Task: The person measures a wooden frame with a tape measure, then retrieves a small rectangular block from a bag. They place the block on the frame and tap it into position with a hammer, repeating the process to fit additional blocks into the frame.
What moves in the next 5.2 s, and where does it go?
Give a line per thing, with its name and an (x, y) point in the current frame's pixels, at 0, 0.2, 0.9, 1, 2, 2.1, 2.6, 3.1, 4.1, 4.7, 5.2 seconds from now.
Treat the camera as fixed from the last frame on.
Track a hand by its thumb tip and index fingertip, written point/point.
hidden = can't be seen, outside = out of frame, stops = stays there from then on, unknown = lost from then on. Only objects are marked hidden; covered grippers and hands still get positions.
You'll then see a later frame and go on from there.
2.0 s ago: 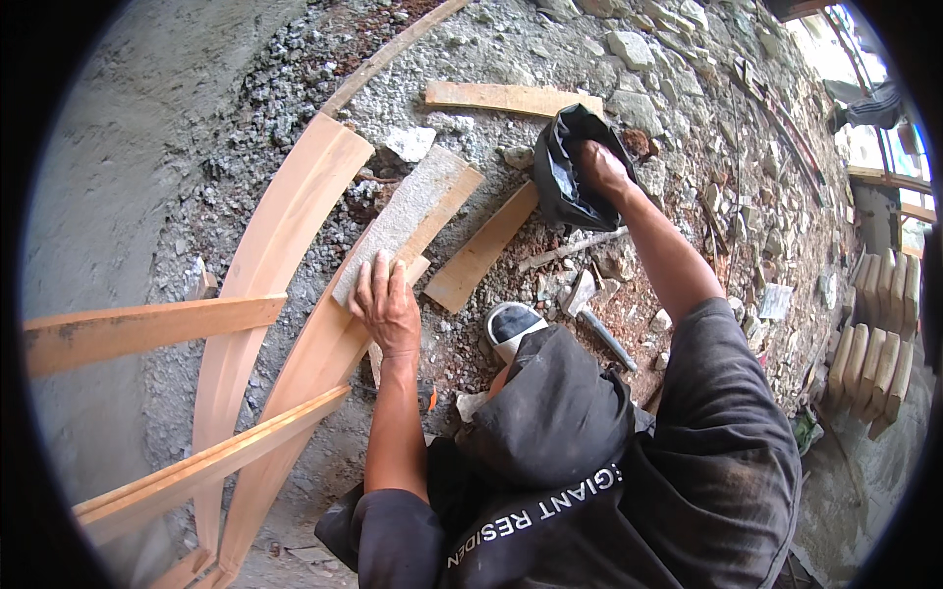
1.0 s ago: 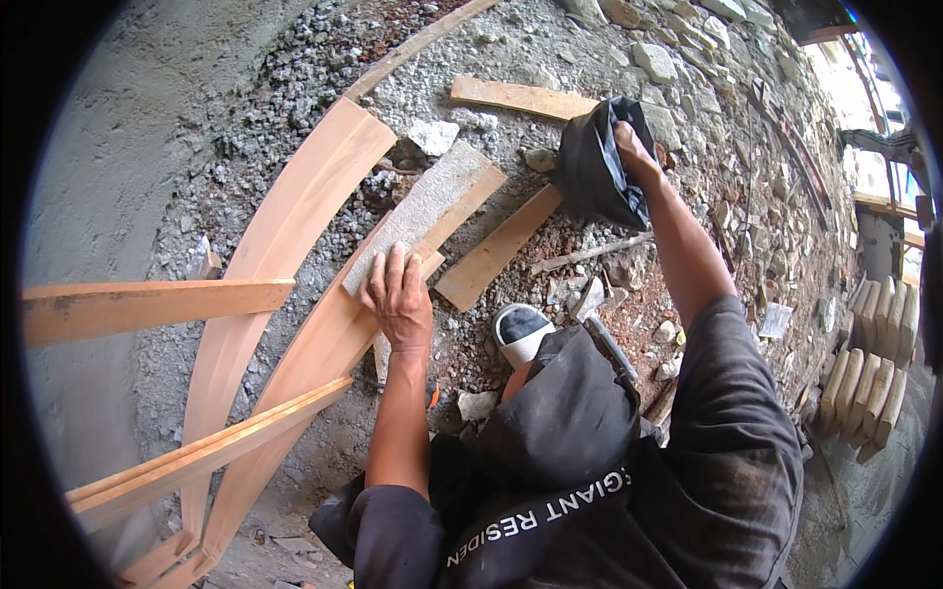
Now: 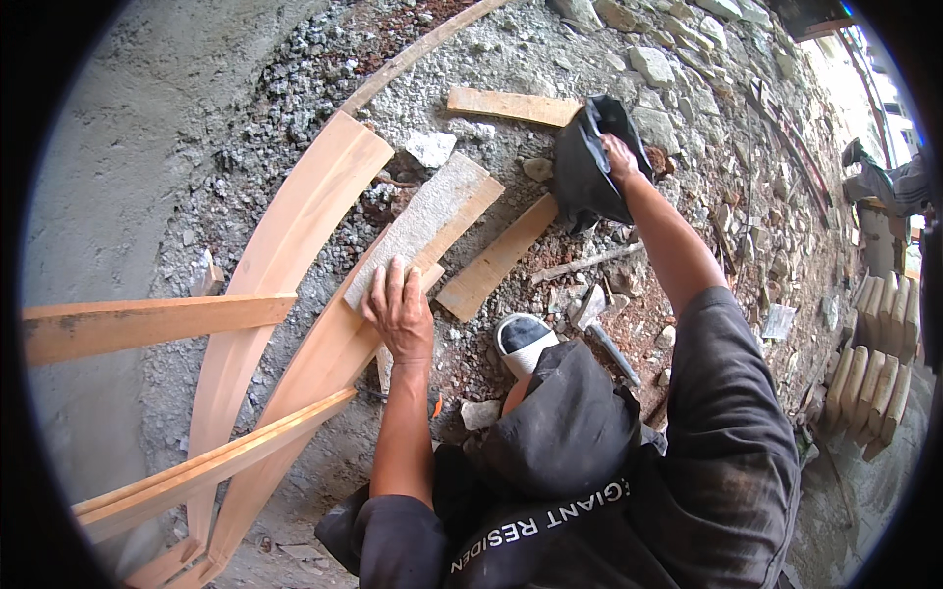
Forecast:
right hand: (601, 148)/(589, 134) (614, 148)/(610, 142) (595, 139)/(591, 137) (604, 136)/(602, 136) (586, 142)/(584, 142) (608, 146)/(603, 144) (632, 152)/(620, 144) (610, 133)/(605, 132) (614, 152)/(620, 146) (625, 155)/(627, 128) (606, 153)/(609, 139)

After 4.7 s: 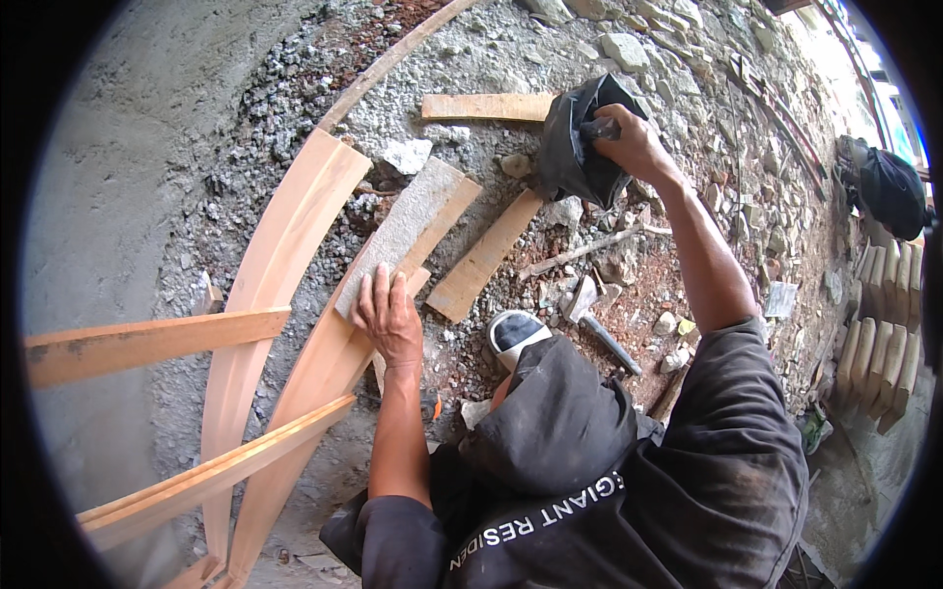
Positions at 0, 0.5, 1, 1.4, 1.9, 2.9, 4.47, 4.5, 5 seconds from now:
right hand: (601, 143)/(601, 116) (584, 143)/(586, 129) (636, 130)/(630, 131) (633, 127)/(627, 127) (609, 153)/(618, 149) (566, 144)/(568, 142) (559, 143)/(562, 142) (560, 142)/(564, 141) (615, 141)/(610, 143)

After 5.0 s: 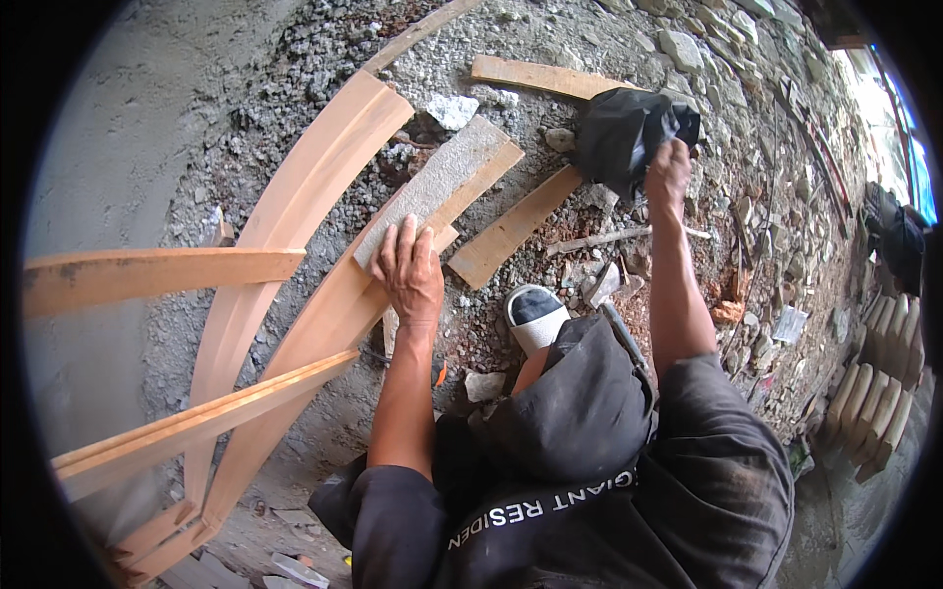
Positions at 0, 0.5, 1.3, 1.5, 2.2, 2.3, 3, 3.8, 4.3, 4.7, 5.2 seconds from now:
black plastic bag: (625, 138) (598, 164) stops
small clear bag of nails: (663, 130) (556, 130) (440, 221) (441, 224) (437, 226) (435, 223) (437, 226) (458, 217) (454, 217) (444, 226) (442, 224)
left hand: (431, 246)/(430, 229) (443, 241)/(433, 224) (468, 234)/(414, 212) (460, 233)/(417, 214) (455, 234)/(424, 215) (457, 233)/(424, 215) (461, 233)/(428, 211) (465, 232)/(428, 209) (462, 234)/(429, 210) stops
right hand: (665, 133)/(659, 134) (607, 90)/(590, 94) (440, 192)/(446, 197) (451, 197)/(462, 185) (438, 236)/(442, 212) (437, 230)/(444, 209) (443, 237)/(450, 228) (462, 221)/(458, 213) (443, 238)/(443, 227) (451, 238)/(451, 227) (447, 244)/(434, 227)

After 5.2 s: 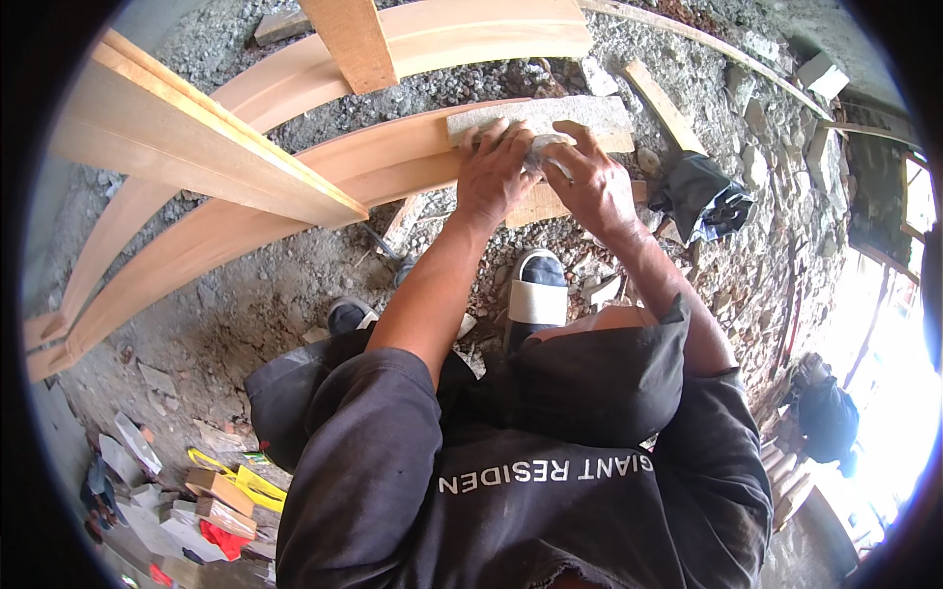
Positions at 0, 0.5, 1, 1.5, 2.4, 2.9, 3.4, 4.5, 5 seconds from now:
black plastic bag: (703, 196) (703, 196) (703, 196) (679, 180) (683, 182) (696, 186) stops
small clear bag of nails: (544, 152) (547, 153) (750, 233) (704, 196) hidden hidden hidden hidden hidden
left hand: (531, 171)/(530, 131) (550, 176)/(530, 132) (525, 158)/(525, 139) (507, 159)/(519, 136) (511, 157)/(521, 136) (516, 159)/(525, 138) stops
right hand: (547, 169)/(547, 148) (565, 158)/(567, 148) (762, 245)/(765, 241) (692, 191)/(697, 192) (693, 197)/(698, 193) (713, 193)/(715, 192) (555, 128)/(558, 127) (538, 123)/(544, 118) (545, 122)/(544, 115)

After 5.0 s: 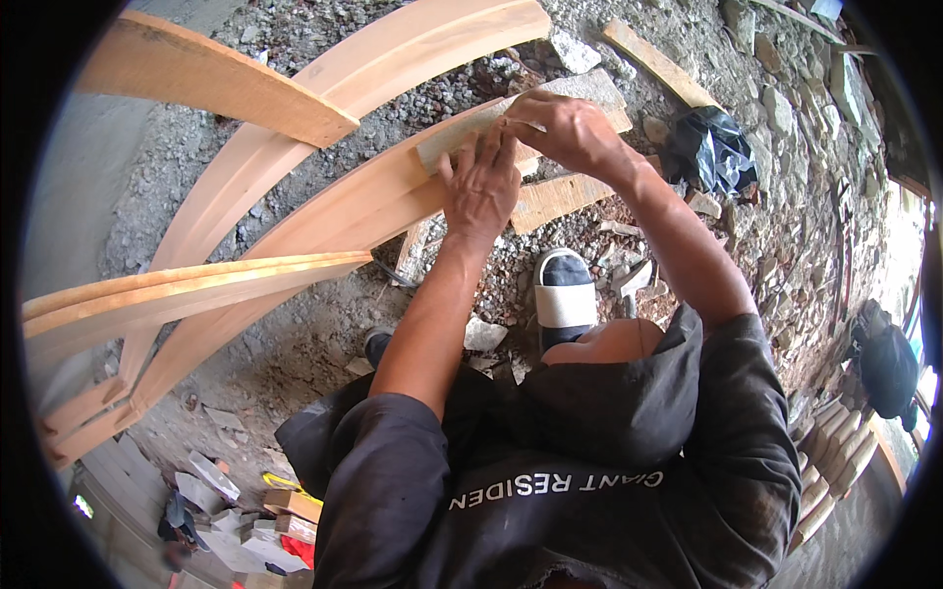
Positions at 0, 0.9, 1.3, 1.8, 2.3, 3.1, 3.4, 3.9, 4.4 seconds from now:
hatchet with metal handle: (631, 286) (631, 286) (638, 256) (537, 120) (536, 120) (562, 86) (552, 123) (564, 90) (578, 52)
right hand: (520, 122)/(519, 112) (618, 330)/(631, 324) (635, 302)/(645, 292) (575, 174)/(575, 126) (574, 171)/(572, 126) (592, 153)/(595, 99) (588, 170)/(586, 124) (584, 159)/(594, 106) (595, 134)/(608, 76)

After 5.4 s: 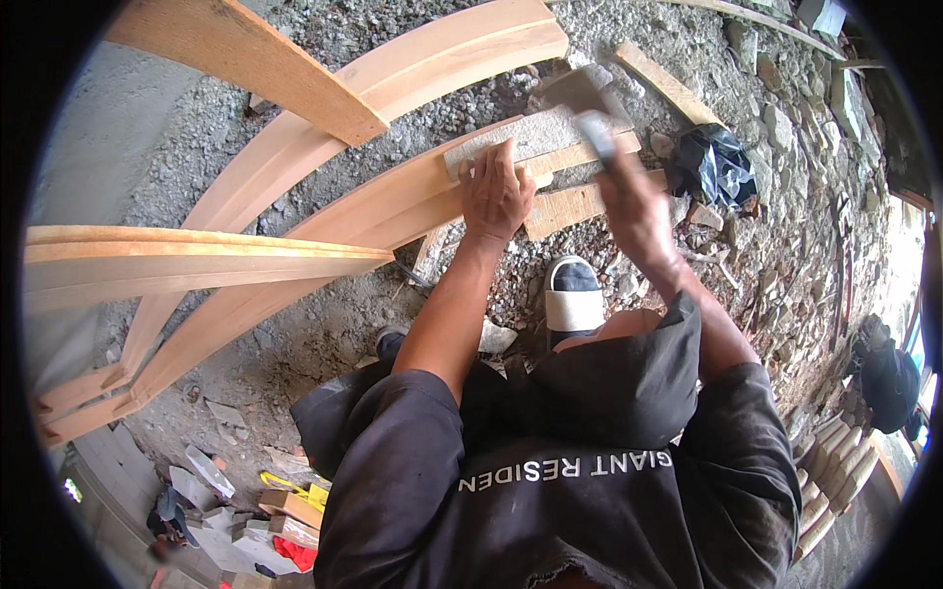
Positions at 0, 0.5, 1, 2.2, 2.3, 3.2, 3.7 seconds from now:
hatchet with metal handle: (591, 124) (557, 142) (587, 101) (600, 251) stops
orange and black tape measure: hidden hidden hidden (469, 313) (469, 313) (494, 289) (510, 273)
left hand: (521, 172)/(511, 142) (522, 170)/(502, 131) (521, 173)/(502, 134) (514, 183)/(514, 167) (514, 182)/(514, 167) (484, 291)/(472, 252) (505, 279)/(491, 255)
right hand: (603, 179)/(616, 133) (590, 186)/(590, 147) (590, 173)/(597, 130) (652, 242)/(649, 249) (695, 205)/(694, 205) (529, 265)/(528, 255) (521, 257)/(511, 242)

